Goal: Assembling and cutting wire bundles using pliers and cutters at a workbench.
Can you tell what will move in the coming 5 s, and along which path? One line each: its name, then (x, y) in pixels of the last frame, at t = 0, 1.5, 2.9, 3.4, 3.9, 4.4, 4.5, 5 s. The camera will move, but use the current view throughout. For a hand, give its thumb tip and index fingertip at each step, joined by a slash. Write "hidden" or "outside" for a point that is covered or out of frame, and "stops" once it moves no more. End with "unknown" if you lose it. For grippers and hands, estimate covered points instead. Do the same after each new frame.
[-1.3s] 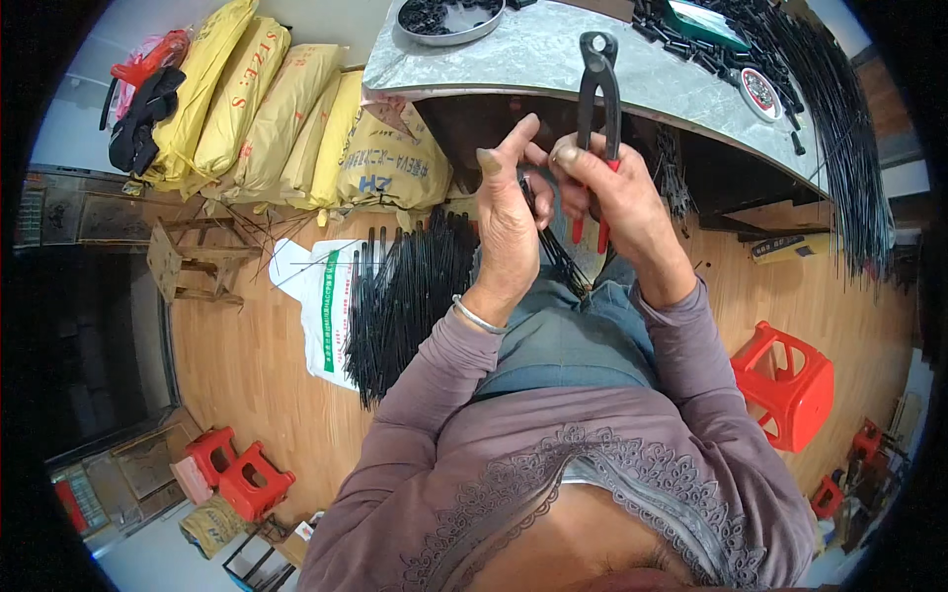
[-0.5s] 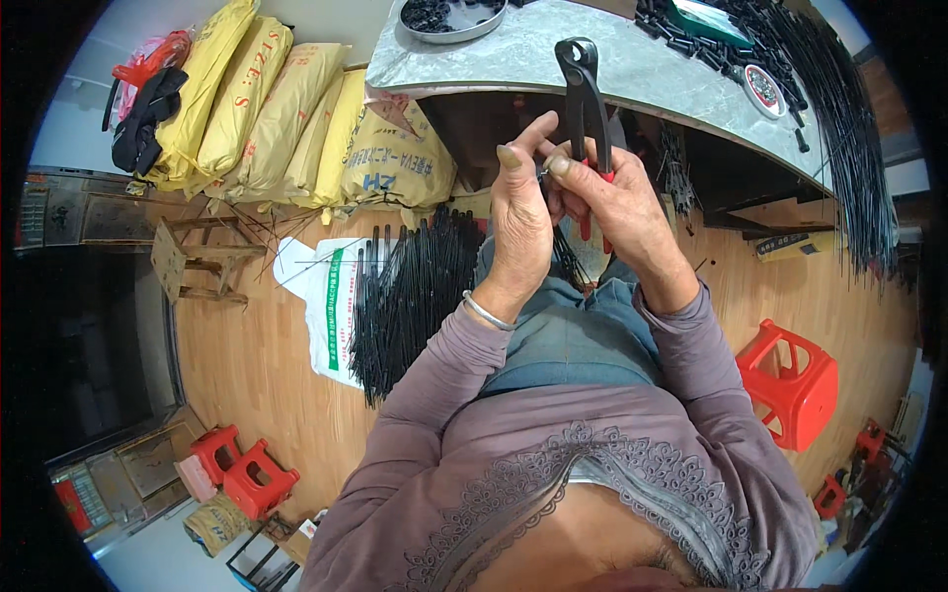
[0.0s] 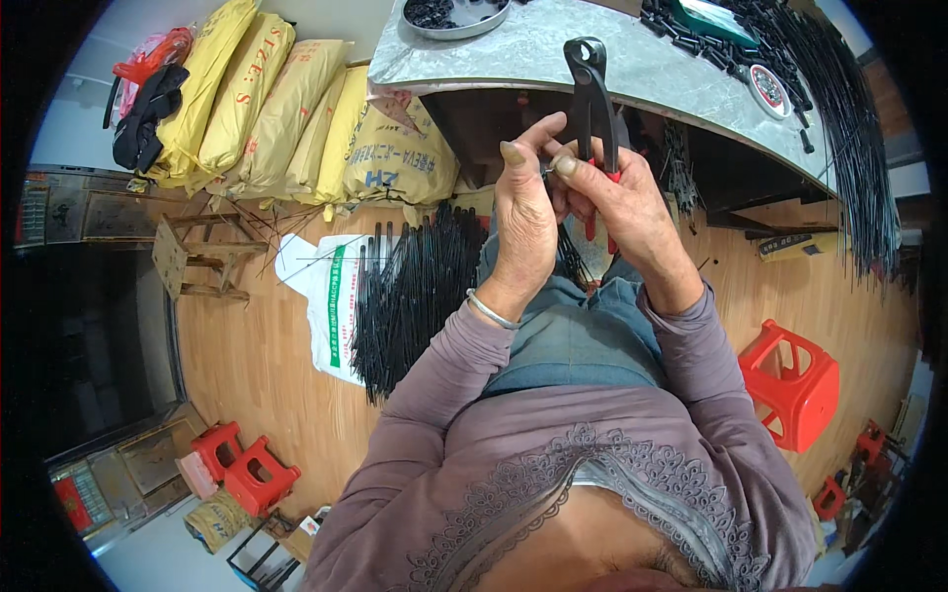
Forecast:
red-handled cutting pliers: (595, 132) (646, 240) (680, 252) (662, 226) (653, 55) (642, 55) (636, 51) (675, 70)
wired bundle of black ribs: (567, 255) (575, 253) (583, 255) (579, 256) (421, 288) (358, 302) (372, 311) hidden
left hand: (512, 146)/(564, 123) (530, 118)/(598, 182) (582, 123)/(616, 197) (581, 116)/(615, 186) (51, 165)/(100, 148) (398, 203)/(390, 210) (419, 214)/(397, 215) (478, 185)/(463, 167)
right hand: (560, 163)/(558, 173) (643, 277)/(627, 266) (671, 277)/(659, 273) (654, 251)/(655, 240) (662, 70)/(681, 47) (670, 60)/(672, 39) (669, 54)/(670, 35) (690, 67)/(693, 48)

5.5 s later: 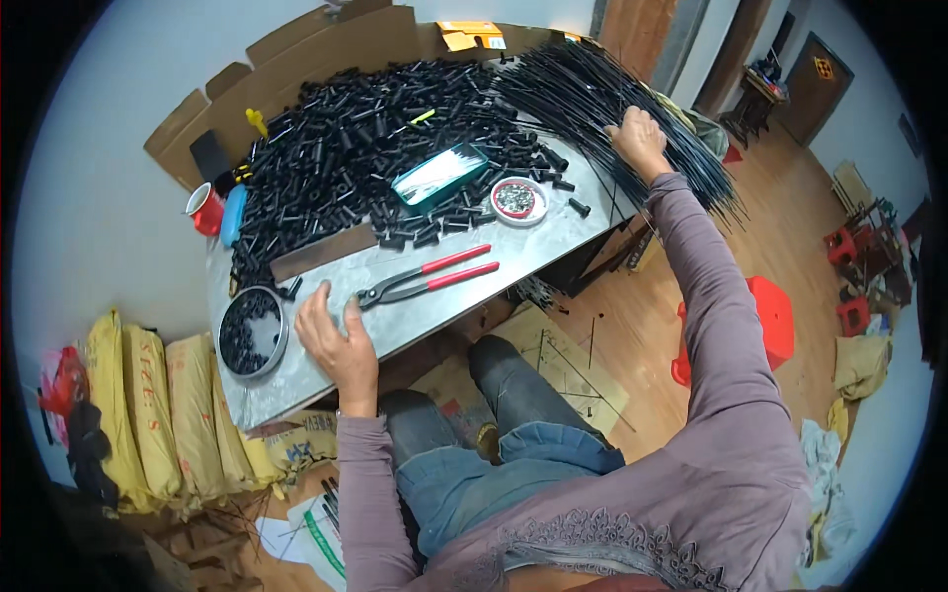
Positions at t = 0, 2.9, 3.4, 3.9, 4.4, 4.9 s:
loose bunch of black ribs: hidden hidden (227, 281) (318, 292) (264, 115) (294, 295)
left hand: (349, 304)/(325, 286) (378, 278)/(375, 283) (255, 376)/(317, 324) (125, 178)/(187, 171) (258, 136)/(294, 149) (183, 256)/(235, 224)

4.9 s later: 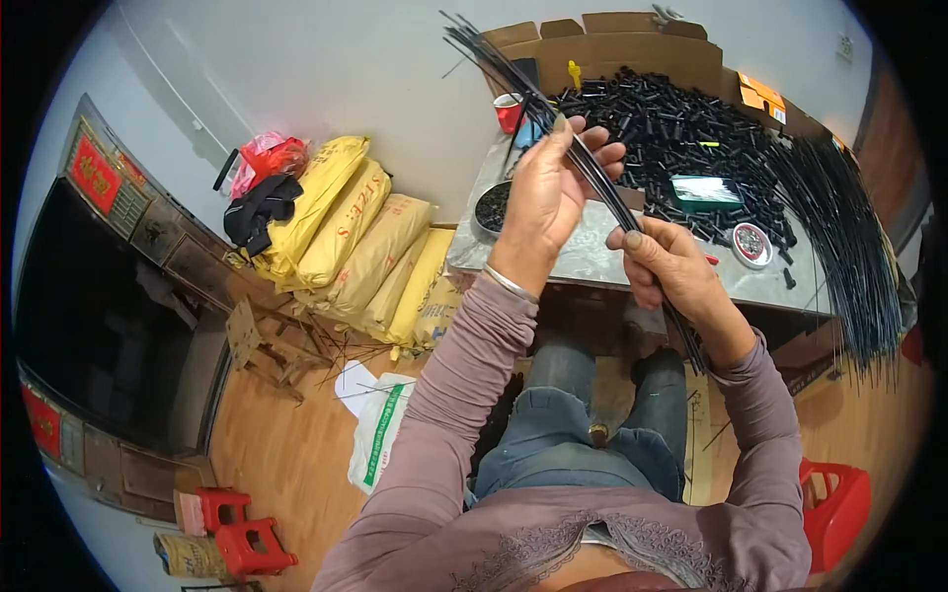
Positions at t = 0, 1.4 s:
loose bunch of black ribs: (595, 178) (551, 136)
left hand: (530, 112)/(572, 119) (562, 119)/(579, 125)
right hand: (625, 233)/(609, 247) (766, 187)/(749, 192)

